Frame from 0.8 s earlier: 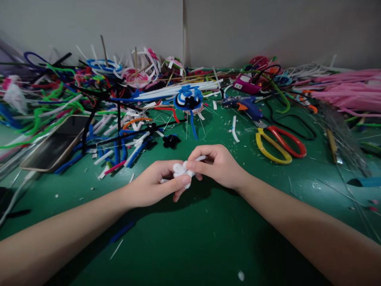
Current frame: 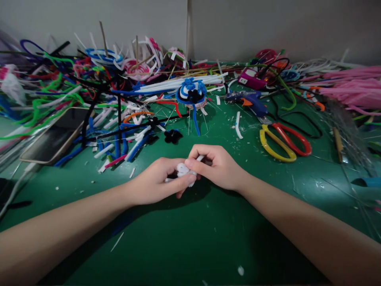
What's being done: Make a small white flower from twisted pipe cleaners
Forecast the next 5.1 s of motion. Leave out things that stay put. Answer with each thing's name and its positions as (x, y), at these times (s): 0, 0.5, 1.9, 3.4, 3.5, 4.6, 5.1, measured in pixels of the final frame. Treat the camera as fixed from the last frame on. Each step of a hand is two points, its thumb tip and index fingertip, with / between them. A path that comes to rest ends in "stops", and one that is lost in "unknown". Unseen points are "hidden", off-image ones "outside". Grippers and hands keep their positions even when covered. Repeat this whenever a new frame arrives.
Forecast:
white pipe cleaner flower: (185, 172) (184, 170) (184, 170) (177, 152) (177, 153) (177, 155) (178, 160)
left hand: (195, 177)/(187, 191) (194, 174)/(189, 185) (194, 172)/(186, 186) (184, 149)/(179, 169) (185, 151)/(179, 171) (183, 154)/(175, 173) (187, 160)/(168, 183)
right hand: (184, 165)/(191, 169) (183, 165)/(191, 168) (183, 167)/(193, 171) (187, 157)/(186, 158) (188, 156)/(187, 157) (189, 154)/(190, 156) (186, 161)/(185, 161)

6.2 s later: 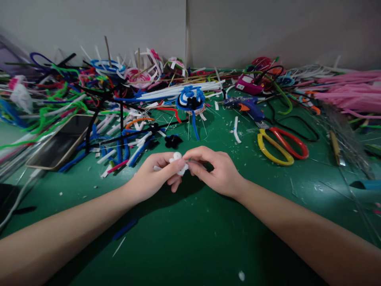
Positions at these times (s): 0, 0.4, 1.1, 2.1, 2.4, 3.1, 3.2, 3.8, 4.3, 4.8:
white pipe cleaner flower: (179, 163) (179, 162) (180, 159) (179, 159) (179, 158) (177, 154) (177, 154) (178, 155) (178, 163) (177, 167)
left hand: (187, 161)/(177, 179) (182, 156)/(182, 172) (186, 160)/(181, 174) (187, 161)/(180, 178) (184, 158)/(176, 179) (181, 154)/(177, 171) (182, 154)/(178, 170) (181, 154)/(181, 168) (182, 161)/(173, 179) (184, 167)/(172, 183)
right hand: (189, 164)/(183, 161) (189, 165)/(183, 160) (187, 167)/(187, 160) (187, 168)/(184, 161) (187, 168)/(182, 162) (190, 162)/(180, 153) (188, 163)/(181, 151) (192, 160)/(182, 157) (187, 167)/(182, 165) (185, 170)/(178, 159)

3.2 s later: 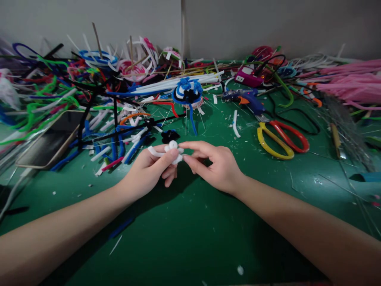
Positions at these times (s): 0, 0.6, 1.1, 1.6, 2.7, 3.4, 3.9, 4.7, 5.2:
white pipe cleaner flower: (173, 150) (174, 151) (174, 159) (173, 163) (174, 160) (174, 159) stops
left hand: (178, 150)/(174, 166) (178, 149)/(177, 165) (179, 157)/(169, 176) (181, 163)/(169, 180) (179, 158)/(174, 173) stops
right hand: (185, 159)/(178, 147) (189, 156)/(178, 153) (184, 163)/(179, 161) (182, 166)/(174, 155) (183, 164)/(176, 153) (183, 164)/(176, 153) stops

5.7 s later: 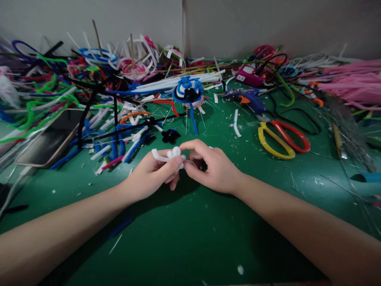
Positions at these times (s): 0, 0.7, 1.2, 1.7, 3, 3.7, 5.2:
white pipe cleaner flower: (176, 156) (176, 155) (176, 155) (176, 155) (176, 155) (176, 152) (183, 146)
left hand: (183, 158)/(175, 176) (184, 159)/(175, 175) (184, 159)/(176, 175) (184, 158)/(176, 175) (184, 159)/(177, 176) (180, 152)/(174, 173) (171, 143)/(177, 147)
right hand: (184, 165)/(178, 153) (184, 165)/(178, 153) (185, 165)/(178, 153) (185, 165)/(179, 153) (184, 165)/(178, 153) (185, 163)/(185, 158) (192, 153)/(190, 156)

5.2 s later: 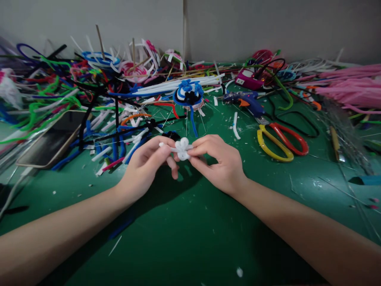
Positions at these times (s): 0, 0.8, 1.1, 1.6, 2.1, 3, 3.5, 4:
white pipe cleaner flower: (183, 149) (189, 158) (189, 156) (186, 152) (187, 153) (177, 153) stops
left hand: (171, 145)/(177, 149) (183, 155)/(181, 160) (179, 151)/(176, 158) (175, 149)/(172, 155) (185, 156)/(181, 159) (183, 155)/(182, 159) (184, 155)/(182, 159) (186, 157)/(183, 160)
right hand: (192, 155)/(190, 158) (184, 161)/(190, 161) (184, 158)/(192, 158) (184, 158)/(186, 155) (185, 154)/(184, 154) (187, 156)/(179, 149) (193, 149)/(185, 146) (192, 153)/(184, 151)

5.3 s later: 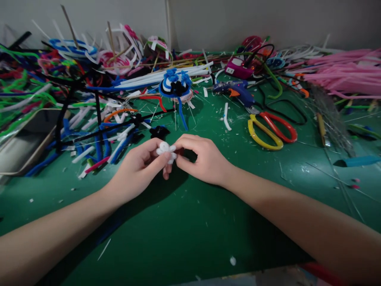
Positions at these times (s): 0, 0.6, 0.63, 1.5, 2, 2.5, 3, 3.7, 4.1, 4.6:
right hand: (177, 157)/(172, 158) (176, 159)/(179, 162) (176, 160)/(179, 162) (178, 162)/(181, 167) (173, 160)/(179, 165) (181, 146)/(174, 147) (177, 154)/(171, 154) (175, 155)/(171, 156) (173, 157)/(170, 157) (172, 161)/(168, 159)

